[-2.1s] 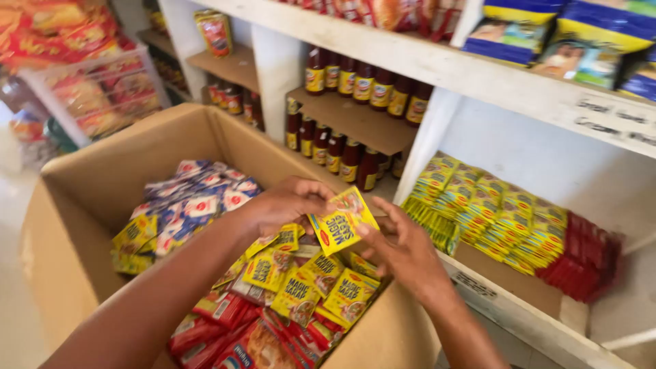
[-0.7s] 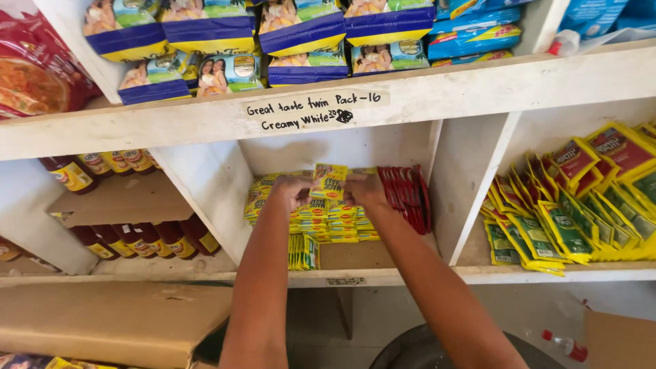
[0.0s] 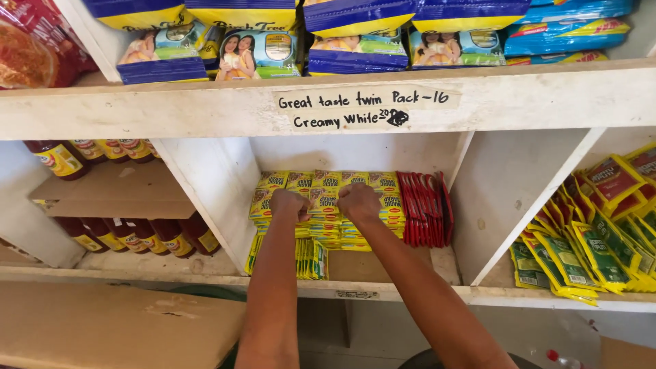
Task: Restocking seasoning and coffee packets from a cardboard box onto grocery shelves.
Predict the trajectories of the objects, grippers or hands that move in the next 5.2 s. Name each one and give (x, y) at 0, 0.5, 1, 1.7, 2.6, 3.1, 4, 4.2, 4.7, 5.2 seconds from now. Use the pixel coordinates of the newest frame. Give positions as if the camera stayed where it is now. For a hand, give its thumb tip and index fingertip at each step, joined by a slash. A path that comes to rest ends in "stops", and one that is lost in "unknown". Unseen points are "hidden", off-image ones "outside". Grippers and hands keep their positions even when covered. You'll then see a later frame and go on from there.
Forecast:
left hand: (312, 202)/(304, 207) (315, 203)/(305, 207) (297, 198)/(293, 200) (313, 189)/(303, 183) outside outside outside outside outside outside
right hand: (335, 202)/(339, 196) (350, 198)/(355, 196) (352, 205)/(354, 199) (353, 213)/(342, 202) outside outside outside outside outside outside

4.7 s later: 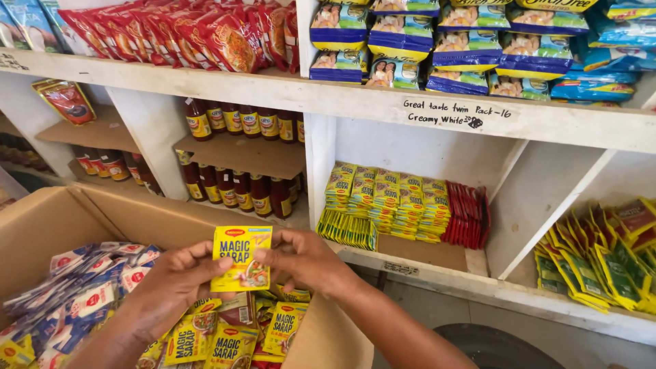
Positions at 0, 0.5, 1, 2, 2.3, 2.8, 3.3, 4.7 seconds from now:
yellow Magic Sarap sachet: (242, 258) (250, 256) (341, 235) (400, 177) (376, 180) (369, 181) (374, 183) (374, 183)
left hand: (224, 259)/(239, 253) (240, 273)/(247, 253) (346, 211)/(337, 177) (392, 174)/(388, 173) (369, 174)/(362, 173) (356, 164)/(353, 164) (357, 169)/(351, 164) (273, 222)/(272, 216)
right hand: (259, 254)/(259, 250) (263, 246)/(265, 250) (357, 215)/(353, 216) (419, 176)/(419, 180) (391, 182)/(397, 182) (383, 183)/(384, 181) (391, 179)/(389, 177) (365, 240)/(361, 225)

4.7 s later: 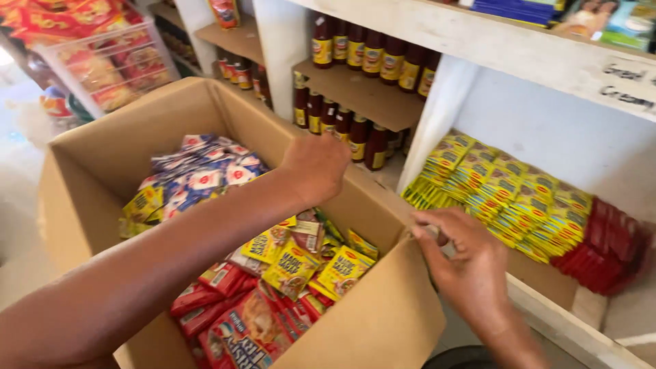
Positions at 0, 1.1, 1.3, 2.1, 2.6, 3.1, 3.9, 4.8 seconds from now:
yellow Magic Sarap sachet: (291, 270) (285, 264) (274, 249) (315, 158) (293, 164) (450, 172) (558, 129) (502, 141)
left hand: (331, 172)/(333, 166) (308, 268)/(331, 254) (294, 241)/(308, 238) (339, 189)/(347, 181) (325, 176)/(334, 182) (391, 183)/(392, 172) (496, 123)/(492, 122) (464, 129)/(462, 132)
right hand: (419, 229)/(421, 210) (365, 223)/(371, 194) (367, 222)/(373, 194) (367, 190)/(367, 176) (352, 188)/(354, 182) (431, 186)/(425, 193) (510, 248)/(500, 243) (491, 208)/(490, 195)

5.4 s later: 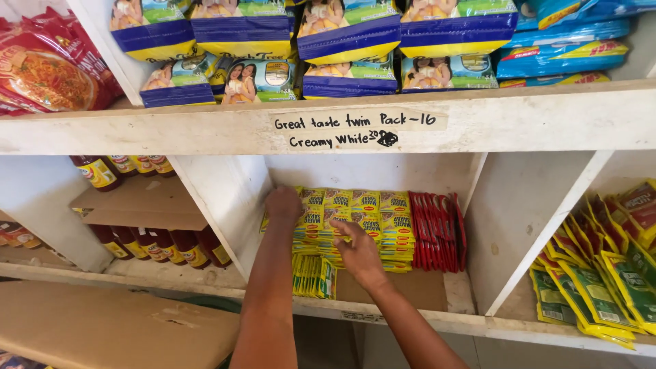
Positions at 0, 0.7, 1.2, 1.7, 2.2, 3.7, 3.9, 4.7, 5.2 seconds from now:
left hand: (297, 199)/(291, 198) (253, 256)/(238, 237) outside outside outside outside outside outside outside
right hand: (335, 238)/(331, 220) (322, 265)/(312, 249) outside outside outside outside outside outside outside

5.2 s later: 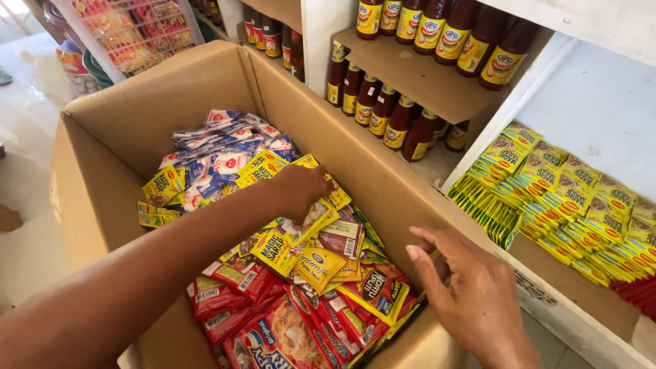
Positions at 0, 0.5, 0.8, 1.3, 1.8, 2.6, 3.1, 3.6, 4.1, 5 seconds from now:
small bunch of yellow sachets: (311, 219) (317, 206) (317, 206) hidden hidden hidden hidden hidden hidden hidden
yellow-green Knorr mix packet: hidden hidden (299, 182) (397, 187) (396, 249) (355, 311) stops
yellow Magic Sarap sachet: hidden hidden hidden hidden hidden (308, 200) (450, 238) (540, 286) (603, 228) (584, 159)
left hand: (291, 231)/(329, 191) (305, 195)/(316, 182) (300, 179)/(307, 181) (392, 152)/(390, 152) (417, 207)/(416, 203) (315, 191)/(319, 184) (429, 218)/(441, 221) (552, 284)/(541, 245) (598, 226)/(584, 201) (559, 158)/(545, 159)
right hand: (416, 253)/(417, 231) (421, 256)/(420, 232) (421, 261)/(421, 241) (493, 233)/(486, 205) (545, 245)/(527, 224) (454, 241)/(447, 227) (512, 223)/(478, 208) (584, 287)/(566, 280) (626, 252)/(613, 252) (589, 173)/(591, 172)

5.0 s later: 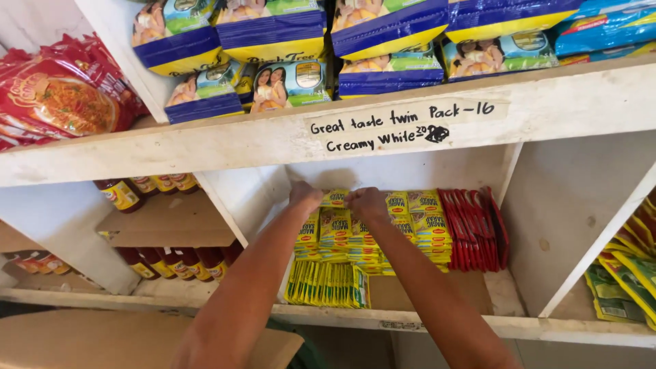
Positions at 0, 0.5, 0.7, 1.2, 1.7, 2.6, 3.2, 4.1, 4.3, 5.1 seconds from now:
yellow Magic Sarap sachet: hidden hidden hidden hidden hidden hidden hidden outside outside (160, 320)
left hand: (318, 211)/(313, 215) (323, 199)/(322, 202) (325, 199)/(326, 203) (328, 205)/(325, 196) (333, 194)/(321, 188) outside outside outside outside (146, 339)/(161, 308)
right hand: (346, 205)/(347, 203) (344, 209)/(342, 206) (346, 209)/(344, 209) (356, 202)/(354, 197) (392, 226)/(390, 214) (265, 364)/(255, 342) outside outside outside (199, 360)/(198, 330)

